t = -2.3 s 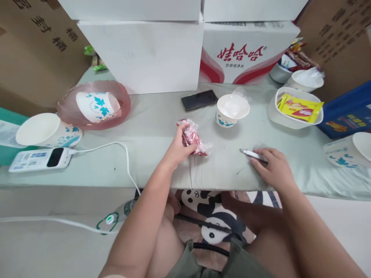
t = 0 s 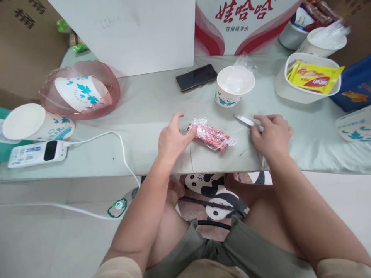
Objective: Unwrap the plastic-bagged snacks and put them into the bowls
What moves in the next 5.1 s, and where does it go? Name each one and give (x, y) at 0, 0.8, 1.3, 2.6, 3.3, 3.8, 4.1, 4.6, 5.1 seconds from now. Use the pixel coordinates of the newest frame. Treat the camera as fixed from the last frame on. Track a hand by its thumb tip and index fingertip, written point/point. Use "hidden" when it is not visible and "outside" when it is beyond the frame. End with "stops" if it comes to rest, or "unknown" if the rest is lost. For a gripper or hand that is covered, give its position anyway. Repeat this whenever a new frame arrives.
bunch of red and brown snack sticks: (210, 136) (211, 136) (214, 136) (229, 131) (218, 136) (214, 130) (214, 130) (198, 131) (196, 134)
clear plastic wrap: (209, 134) (207, 133) (207, 134) (206, 129) (205, 133) (204, 130) (197, 128) (192, 129) (190, 132)
left hand: (193, 128)/(185, 118) (193, 128)/(194, 129) (180, 122)/(177, 119) (172, 120)/(167, 125) (188, 133)/(187, 131) (174, 125)/(170, 123) (164, 119)/(161, 111) (180, 127)/(177, 131) (180, 125)/(174, 128)
right hand: (254, 126)/(253, 119) (232, 144)/(226, 148) (237, 143)/(232, 145) (245, 132)/(238, 131) (221, 150)/(223, 151) (238, 131)/(241, 136) (249, 128)/(248, 128) (194, 138)/(199, 128) (198, 145)/(199, 122)

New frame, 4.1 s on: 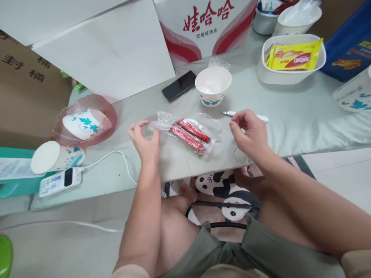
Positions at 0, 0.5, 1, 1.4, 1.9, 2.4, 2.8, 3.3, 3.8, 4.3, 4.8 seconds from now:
bunch of red and brown snack sticks: (190, 135) (185, 136) (183, 140) (195, 134) (211, 138) (271, 103) (265, 105) (277, 76) (286, 55) (287, 50) (288, 39)
clear plastic wrap: (187, 133) (182, 134) (180, 138) (181, 139) (191, 128) (239, 92) (235, 106) (225, 101) (219, 97) (220, 94) (222, 93)
left hand: (155, 132)/(149, 125) (171, 135)/(169, 139) (169, 134)/(165, 137) (165, 122)/(161, 130) (169, 112)/(178, 108) (244, 99)/(236, 109) (225, 85)/(223, 106) (215, 86)/(216, 104) (206, 85)/(208, 104) stops
right hand: (232, 123)/(231, 124) (185, 143)/(189, 132) (190, 149)/(188, 127) (196, 149)/(192, 122) (199, 149)/(199, 131) (248, 113)/(252, 98) (250, 109)/(251, 103) unknown

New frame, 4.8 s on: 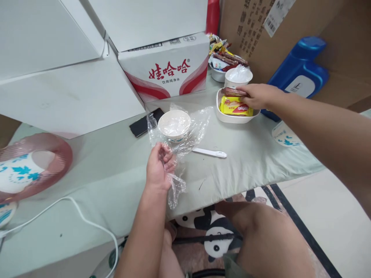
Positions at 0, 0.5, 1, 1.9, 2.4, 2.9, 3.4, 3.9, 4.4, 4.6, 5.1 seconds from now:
bunch of red and brown snack sticks: (235, 93) (234, 101) (241, 107) stops
clear plastic wrap: (179, 144) (177, 148) (169, 160) (166, 174) (168, 178) (169, 179) (167, 187) (167, 192) (166, 188) (167, 185) (163, 184)
left hand: (164, 139)/(165, 152) (162, 141)/(163, 155) (148, 150)/(155, 162) (114, 161)/(124, 166) (137, 181)/(136, 162) (132, 171)/(133, 178) (119, 165)/(126, 180) (123, 170)/(128, 174) (122, 172)/(124, 180) (129, 179)/(127, 168) (116, 165)/(117, 173)
right hand: (242, 99)/(236, 92) (239, 111)/(234, 98) (186, 174)/(188, 145) (205, 153)/(210, 161) (208, 166)/(207, 161) (197, 159)/(199, 161) (197, 168)/(201, 147) (197, 169)/(194, 172) (191, 174)/(187, 167) (193, 173)/(193, 174) (195, 176)/(194, 180)

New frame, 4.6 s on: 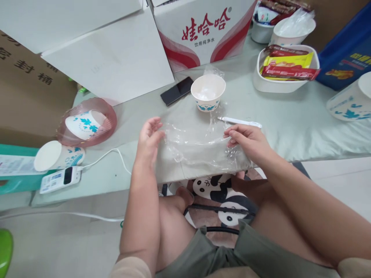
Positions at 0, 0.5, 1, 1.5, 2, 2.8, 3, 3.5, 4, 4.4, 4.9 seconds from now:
clear plastic wrap: (198, 142) (194, 140) (207, 141) (208, 140) (205, 143) (202, 145) (196, 143) (200, 152) (212, 152) (212, 153) (209, 150)
left hand: (165, 132)/(163, 124) (153, 120)/(154, 128) (179, 140)/(174, 130) (158, 122)/(165, 122) (169, 130)/(164, 121) (177, 139)/(163, 127) (170, 134)/(159, 123) (189, 136)/(188, 122) (206, 135)/(205, 134) (198, 140)/(197, 139) (200, 141)/(195, 137)
right hand: (225, 132)/(223, 135) (228, 134)/(226, 140) (239, 124)/(235, 127) (246, 117)/(241, 122) (234, 131)/(233, 117) (230, 128)/(231, 130) (229, 139)/(226, 129) (210, 156)/(209, 157) (222, 138)/(219, 131) (225, 139)/(219, 141) (224, 134)/(225, 117)

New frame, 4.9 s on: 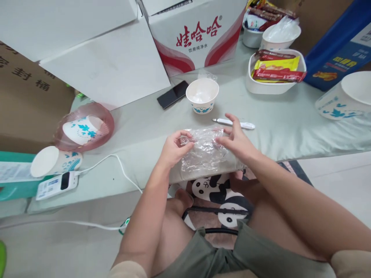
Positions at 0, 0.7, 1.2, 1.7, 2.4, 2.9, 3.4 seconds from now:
clear plastic wrap: (204, 151) (203, 145) (204, 147) (206, 149) (225, 78) (195, 84) (185, 103)
left hand: (195, 142)/(191, 138) (193, 141)/(191, 137) (195, 151)/(191, 130) (208, 150)/(207, 138) (188, 139)/(186, 121) (177, 141)/(178, 128) (175, 138)/(175, 127)
right hand: (218, 135)/(219, 118) (214, 139)/(210, 137) (216, 138)/(215, 127) (206, 148)/(208, 152) (232, 82)/(234, 82) (205, 85)/(202, 81) (195, 99)/(192, 103)

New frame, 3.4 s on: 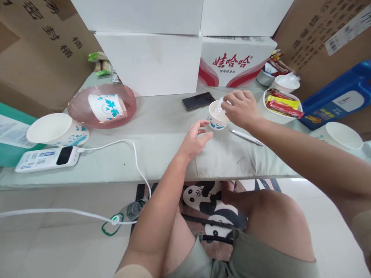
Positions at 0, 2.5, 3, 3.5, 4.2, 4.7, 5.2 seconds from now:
clear plastic wrap: (221, 108) hidden (220, 116) stops
plastic-wrapped red snack pack: hidden hidden hidden hidden (56, 77) (82, 75) (96, 73)

